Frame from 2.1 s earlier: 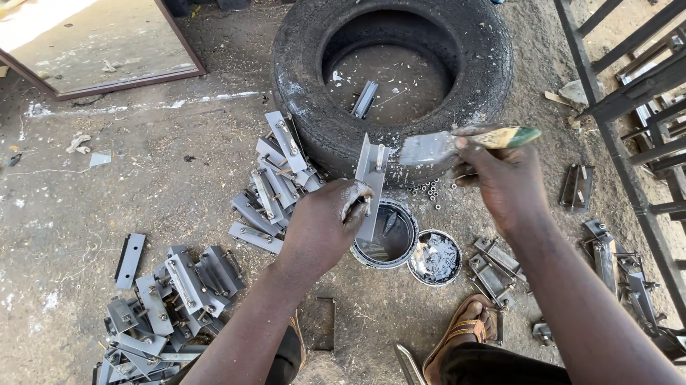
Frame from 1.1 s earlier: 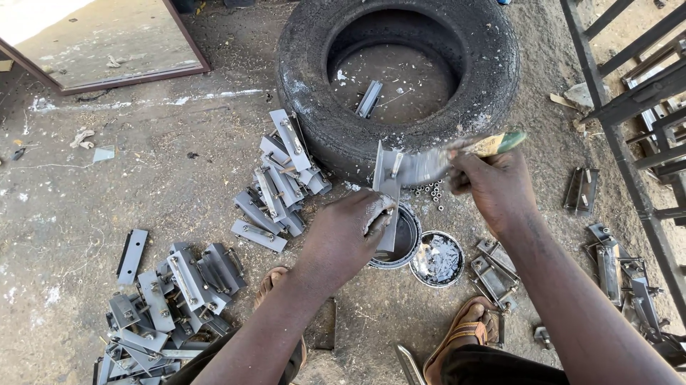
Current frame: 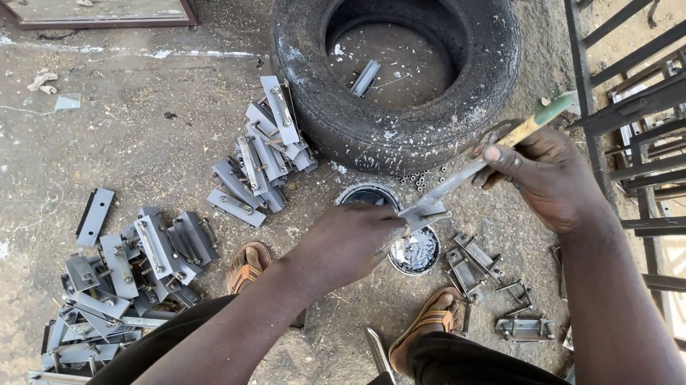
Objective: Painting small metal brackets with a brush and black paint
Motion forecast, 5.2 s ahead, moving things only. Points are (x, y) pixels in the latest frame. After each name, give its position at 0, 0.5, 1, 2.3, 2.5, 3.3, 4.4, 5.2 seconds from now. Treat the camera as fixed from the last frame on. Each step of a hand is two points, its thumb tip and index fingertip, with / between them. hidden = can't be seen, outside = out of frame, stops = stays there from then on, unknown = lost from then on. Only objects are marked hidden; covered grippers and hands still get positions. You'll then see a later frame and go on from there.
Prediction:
paintbrush with green-tipped yellow handle: (491, 156) (450, 178) (453, 174) (492, 154) (490, 148) (424, 193) (450, 179) (434, 167)
grey metal angle bracket with bolts: (413, 219) (412, 215) (409, 213) (378, 181) (364, 195) (356, 182) (382, 178) (366, 155)
left hand: (385, 253)/(406, 226) (382, 239)/(400, 221) (378, 243)/(397, 220) (360, 207)/(367, 178) (353, 192)/(357, 173) (354, 182)/(346, 163) (378, 191)/(360, 184) (366, 179)/(359, 165)
right hand: (487, 153)/(481, 160) (443, 181)/(447, 189) (451, 168)/(459, 187) (486, 136)/(493, 142) (486, 138)/(477, 140) (423, 207)/(422, 205) (450, 195)/(449, 173) (424, 170)/(432, 163)

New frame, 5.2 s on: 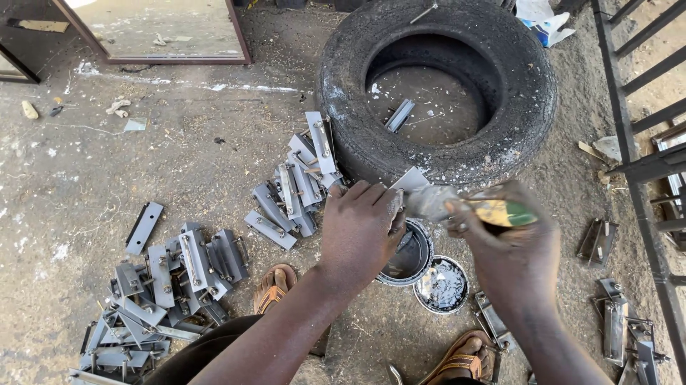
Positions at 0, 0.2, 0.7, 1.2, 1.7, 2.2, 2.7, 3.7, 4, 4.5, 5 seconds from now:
paintbrush with green-tipped yellow handle: (469, 209) (453, 212) (481, 203) (514, 180) (549, 181) (536, 193) (492, 196) (507, 206) (519, 202) (450, 227) (558, 185)
grey metal angle bracket with bolts: (403, 192) (401, 194) (401, 183) (413, 199) (412, 206) (378, 208) (398, 230) (408, 242) (378, 211) (395, 213) (402, 209)
left hand: (401, 215)/(396, 201) (409, 226)/(390, 209) (408, 219)/(390, 196) (410, 231)/(404, 199) (396, 217)/(398, 207) (368, 209)/(371, 209) (390, 249)/(393, 243) (390, 235)/(390, 231) (361, 206)/(356, 203) (379, 205)/(366, 205) (386, 212)/(377, 210)
right hand: (459, 211)/(467, 205) (434, 216)/(444, 212) (466, 206)/(491, 200) (495, 181)/(519, 184) (543, 166)/(550, 186) (536, 178)/(529, 185) (495, 184)/(494, 190) (517, 178)/(499, 200) (534, 169)/(512, 192) (457, 221)/(447, 220) (550, 163)/(542, 175)

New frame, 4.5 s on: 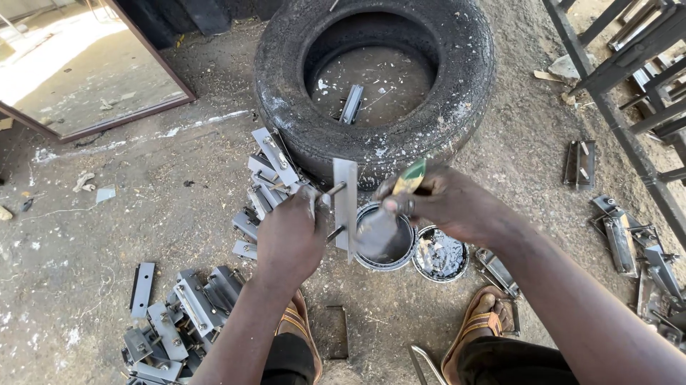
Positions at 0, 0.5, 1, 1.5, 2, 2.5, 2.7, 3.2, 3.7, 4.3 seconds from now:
paintbrush with green-tipped yellow handle: (392, 206) (476, 135) (418, 177) (404, 189) (420, 244) (385, 246) (407, 217) (381, 162) (333, 175) (355, 270)
grey metal angle bracket with bolts: (345, 207) (351, 202) (341, 209) (361, 213) (380, 207) (352, 207) (320, 204) (293, 187) (287, 190) (249, 181)
left hand: (325, 205)/(316, 208) (334, 210)/(327, 210) (319, 212)/(327, 222) (345, 217)/(345, 229) (396, 227)/(405, 225) (353, 220)/(364, 230) (324, 218)/(326, 220) (255, 189)/(271, 184) (262, 185)/(274, 193) (237, 184)/(254, 184)
right hand: (395, 200)/(391, 199) (461, 115)/(459, 130) (406, 195)/(405, 192) (390, 203)/(397, 187) (395, 219)/(403, 243) (367, 233)/(363, 255) (388, 189)/(385, 201) (411, 167)/(388, 175) (336, 170)/(329, 170) (348, 272)/(358, 275)

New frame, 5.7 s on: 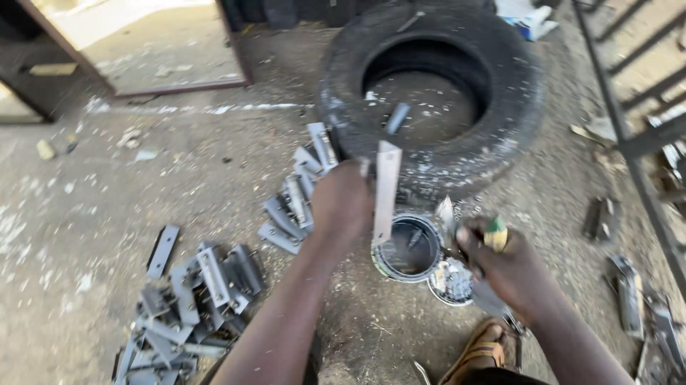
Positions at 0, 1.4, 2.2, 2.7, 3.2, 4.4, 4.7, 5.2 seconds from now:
paintbrush with green-tipped yellow handle: (491, 267) (450, 242) (452, 237) (452, 230) (448, 217) (453, 233) stops
grey metal angle bracket with bolts: (385, 194) (392, 189) (402, 186) (399, 183) (395, 178) (391, 181) (390, 179) (400, 186)
dark flat metal plate with two long bolts: (446, 230) (429, 199) (433, 197) (426, 193) (417, 191) (424, 187) (424, 191) (424, 199)
left hand: (367, 181)/(364, 189) (375, 178)/(371, 177) (387, 181)/(385, 177) (388, 177)/(390, 173) (385, 178)/(387, 172) (367, 184)/(381, 185) (366, 182)/(380, 182) (371, 184)/(386, 189)
right hand: (458, 237)/(453, 239) (428, 200)/(419, 209) (435, 200)/(428, 203) (429, 195)/(435, 198) (415, 198)/(424, 196) (428, 199)/(422, 203) (423, 204)/(419, 207) (422, 198)/(424, 195)

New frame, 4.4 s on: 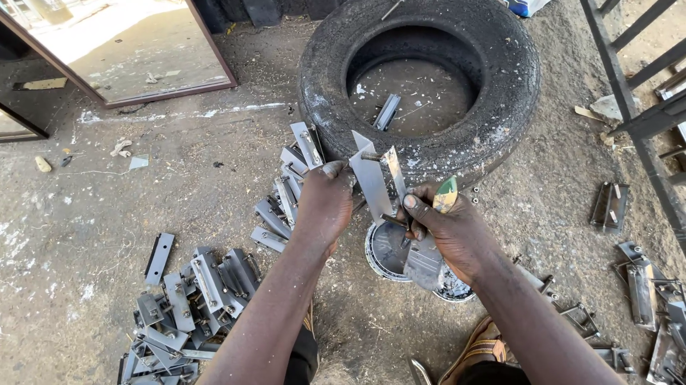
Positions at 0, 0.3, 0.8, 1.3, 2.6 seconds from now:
paintbrush with green-tipped yellow handle: (433, 233) (428, 236) (429, 232) (444, 223) (415, 223)
grey metal angle bracket with bolts: (370, 180) (370, 178) (378, 185) (400, 195) (324, 199)
dark flat metal plate with two long bolts: (398, 187) (399, 191) (399, 199) (407, 208) (331, 197)
left hand: (344, 185)/(360, 185) (344, 183)/(360, 182) (348, 184)/(364, 189) (383, 205)/(390, 207) (326, 182)/(340, 200)
right hand: (405, 199)/(401, 202) (401, 204)/(397, 207) (399, 197)/(404, 194) (407, 188)/(420, 186) (377, 244)/(390, 198)

